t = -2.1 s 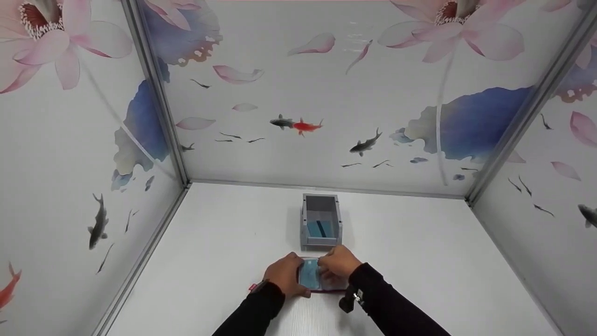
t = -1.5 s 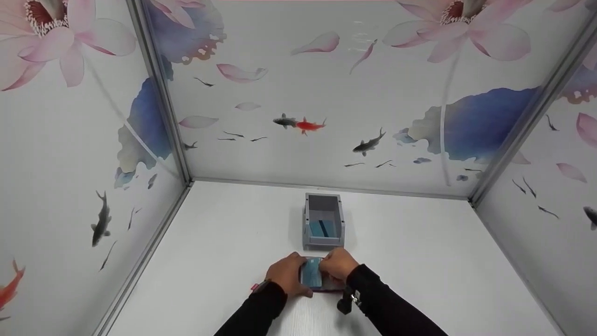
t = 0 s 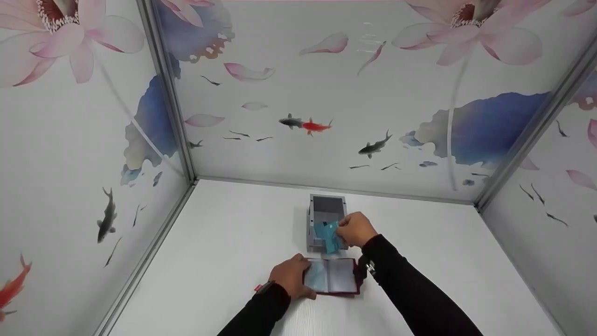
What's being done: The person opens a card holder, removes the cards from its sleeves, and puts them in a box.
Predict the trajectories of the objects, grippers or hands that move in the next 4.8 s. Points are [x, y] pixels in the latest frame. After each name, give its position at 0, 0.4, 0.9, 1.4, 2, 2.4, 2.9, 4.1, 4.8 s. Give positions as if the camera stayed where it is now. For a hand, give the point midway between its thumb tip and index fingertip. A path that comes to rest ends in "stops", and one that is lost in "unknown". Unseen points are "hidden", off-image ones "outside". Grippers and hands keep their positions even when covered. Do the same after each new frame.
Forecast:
teal card: [331, 238] [325, 223] [323, 225] [322, 226] [320, 226] [325, 230] stops
right hand: [344, 235] [338, 217] [332, 218] [332, 222] [330, 222] [333, 221] [334, 229] [315, 274] [331, 264]

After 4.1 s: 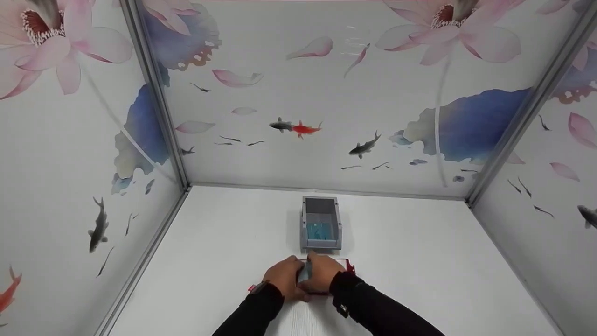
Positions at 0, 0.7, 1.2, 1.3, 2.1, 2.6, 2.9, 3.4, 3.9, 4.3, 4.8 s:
teal card: hidden [309, 276] [309, 276] [309, 276] [308, 276] [308, 277] [309, 276] [310, 276] [311, 275] [319, 274] [327, 265]
right hand: [309, 275] [325, 264] [339, 274] [339, 277] [322, 275] [320, 263] [320, 269] [324, 273] [324, 275] [332, 271] [336, 260]

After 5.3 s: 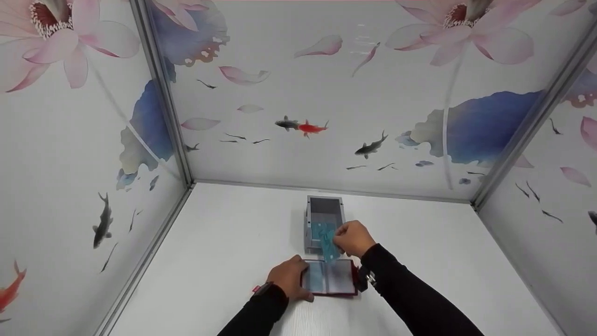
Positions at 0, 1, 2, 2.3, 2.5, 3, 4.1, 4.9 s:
teal card: [330, 245] [323, 222] [319, 228] [319, 228] stops
right hand: [340, 242] [337, 218] [331, 221] [331, 222] [330, 224] [327, 226] [320, 280] [318, 276]

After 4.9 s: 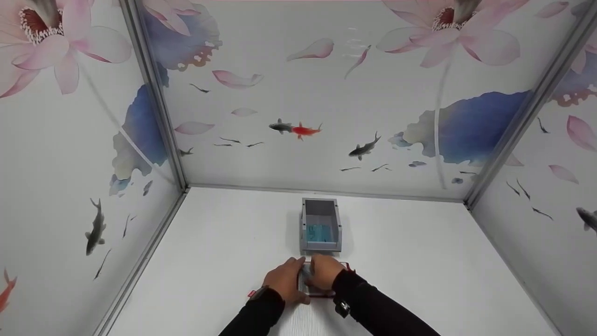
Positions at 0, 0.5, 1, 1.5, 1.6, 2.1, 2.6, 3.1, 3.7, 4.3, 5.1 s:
teal card with dark stripe: hidden [310, 279] [310, 279] [310, 279] [310, 279] [311, 278] [310, 278] [311, 278] [311, 278] [315, 278] [326, 270]
right hand: [314, 278] [322, 272] [331, 274] [333, 276] [332, 278] [326, 280] [321, 272] [321, 271] [328, 276] [325, 278] [336, 267]

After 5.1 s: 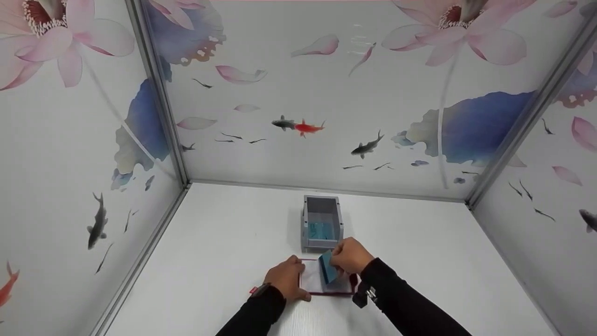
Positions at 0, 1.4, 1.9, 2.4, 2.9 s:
teal card with dark stripe: [327, 268] [322, 220] [321, 225] [318, 228] [316, 231]
right hand: [338, 265] [335, 216] [333, 217] [328, 221] [327, 221]

